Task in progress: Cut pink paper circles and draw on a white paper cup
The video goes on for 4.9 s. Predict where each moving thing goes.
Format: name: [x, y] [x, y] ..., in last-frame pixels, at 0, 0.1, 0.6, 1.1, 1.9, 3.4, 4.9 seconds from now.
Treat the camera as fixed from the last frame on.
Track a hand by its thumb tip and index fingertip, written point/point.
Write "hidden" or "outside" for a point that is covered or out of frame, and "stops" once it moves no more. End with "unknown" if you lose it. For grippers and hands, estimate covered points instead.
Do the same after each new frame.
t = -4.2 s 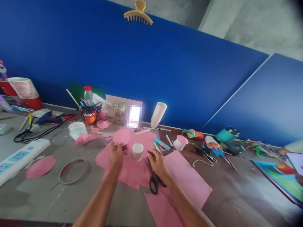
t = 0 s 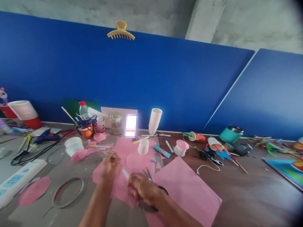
white marker pen: [126, 175] [122, 184] [147, 168] [146, 159] [149, 157] [147, 162] [146, 164]
green marker cap: [111, 156] [98, 156] [111, 157] [121, 158] [124, 160] stops
left hand: [113, 148]/[114, 158] [102, 148]/[104, 156] [118, 157]/[123, 154] [128, 163]/[128, 156] [132, 172]/[131, 161] [131, 170]/[132, 164] [133, 172]/[133, 163]
right hand: [125, 175]/[128, 186] [124, 178]/[126, 192] [145, 157]/[141, 158] [144, 161]/[144, 154] [149, 155]/[144, 155] [143, 159]/[141, 161] [143, 161]/[142, 169]

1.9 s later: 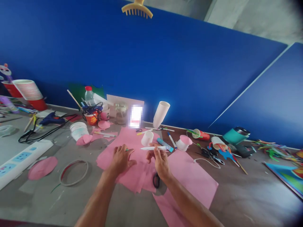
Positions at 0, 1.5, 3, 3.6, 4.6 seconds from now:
white marker pen: [154, 148] [150, 153] stops
right hand: [155, 146]/[148, 146] [146, 150]/[144, 151] [146, 151]/[145, 159] [147, 151]/[145, 160] [146, 151]/[147, 161]

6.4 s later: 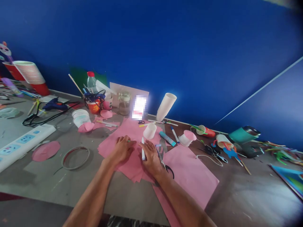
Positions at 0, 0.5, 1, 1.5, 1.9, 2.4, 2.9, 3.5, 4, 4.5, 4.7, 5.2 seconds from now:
pink paper circle: [137, 149] [136, 147] [136, 145] [141, 140] [131, 132] [130, 131] [133, 134] [134, 134] [133, 134] [135, 134] [134, 134] [137, 140]
white marker pen: [143, 149] [143, 149] [144, 150] [152, 148] [158, 143] [163, 136] [168, 140] [170, 137] [164, 142] stops
black-handled scissors: [163, 164] [163, 164] [163, 164] [163, 164] [163, 164] [163, 164] [163, 164] [163, 164] [163, 164] [161, 173] [161, 174] [153, 162]
left hand: [132, 147]/[136, 143] [129, 143]/[131, 139] [130, 141]/[132, 138] [139, 139]/[141, 144] [130, 132]/[128, 136] [128, 133]/[126, 130] [131, 135]/[131, 135] [132, 135]/[130, 135] [131, 135]/[131, 134] [133, 136]/[131, 136] [133, 136]/[130, 136] [136, 139]/[135, 139]
right hand: [142, 151]/[137, 144] [140, 153]/[138, 145] [145, 152]/[138, 147] [151, 148]/[144, 142] [151, 145]/[156, 134] [157, 140]/[158, 132] [169, 146]/[163, 141] [166, 142]/[163, 139] [169, 147]/[167, 142] [170, 172]/[164, 165] [175, 175]/[166, 165] [159, 156]/[155, 149]

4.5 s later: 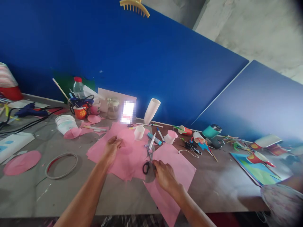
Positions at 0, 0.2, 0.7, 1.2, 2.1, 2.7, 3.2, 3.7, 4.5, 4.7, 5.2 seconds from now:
pink paper circle: [125, 136] [125, 136] [128, 141] [127, 142] [135, 141] [120, 133] [121, 133] [122, 133] stops
black-handled scissors: [151, 161] [150, 162] [144, 150] [133, 150] [149, 137] [140, 145] [135, 147] [134, 147] stops
left hand: [124, 138]/[121, 139] [124, 138]/[121, 139] [127, 140]/[126, 140] [127, 141]/[127, 141] [134, 144]/[131, 146] [122, 136]/[120, 140] [124, 137]/[121, 140] [124, 138]/[123, 142] [125, 139]/[124, 142] stops
right hand: [158, 169]/[153, 163] [162, 170]/[155, 162] [148, 155]/[144, 149] [133, 149]/[129, 147] [139, 143]/[142, 138] [135, 152]/[131, 151] [130, 156]/[127, 156] stops

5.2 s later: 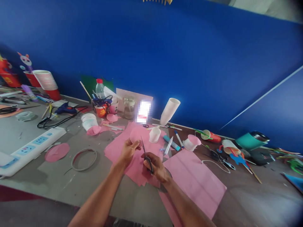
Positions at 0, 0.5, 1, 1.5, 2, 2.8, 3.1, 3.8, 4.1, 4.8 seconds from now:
pink paper circle: [139, 135] [139, 135] [139, 134] [138, 135] [138, 134] [138, 134] [137, 134] [134, 134] [137, 134] [149, 144]
left hand: [142, 140]/[139, 143] [142, 140]/[139, 142] [141, 139]/[139, 142] [141, 139]/[139, 142] [141, 139]/[138, 143] [141, 140]/[139, 143] [140, 139]/[137, 142] [137, 137]/[134, 140] [140, 139]/[138, 142] [150, 149]/[147, 151]
right hand: [143, 159]/[141, 159] [142, 159]/[141, 158] [142, 160]/[141, 159] [141, 161]/[141, 158] [141, 161]/[141, 158] [141, 161]/[141, 157] [141, 161]/[141, 158] [149, 157]/[150, 148] [147, 157]/[147, 147] [155, 147]/[154, 149]

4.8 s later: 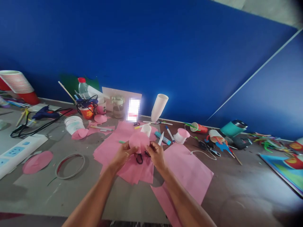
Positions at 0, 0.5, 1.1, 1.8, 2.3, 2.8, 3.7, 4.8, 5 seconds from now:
pink paper circle: [139, 142] [140, 143] [138, 142] [140, 145] [139, 146] [139, 146] [126, 136] [131, 135] [133, 136]
black-handled scissors: [140, 158] [140, 158] [140, 158] [140, 158] [140, 158] [140, 158] [140, 151] [125, 163] [125, 163]
left hand: [141, 148]/[138, 150] [141, 144]/[139, 154] [142, 146]/[137, 159] [142, 149]/[139, 153] [143, 148]/[142, 151] [141, 150]/[138, 154] [128, 138]/[128, 142] [131, 139]/[132, 142] [134, 140]/[133, 143]
right hand: [146, 145]/[145, 147] [145, 146]/[146, 151] [140, 148]/[142, 148] [144, 146]/[144, 153] [142, 149]/[142, 154] [144, 147]/[144, 155] [143, 152]/[142, 149] [143, 152]/[139, 149] [147, 149]/[143, 146]

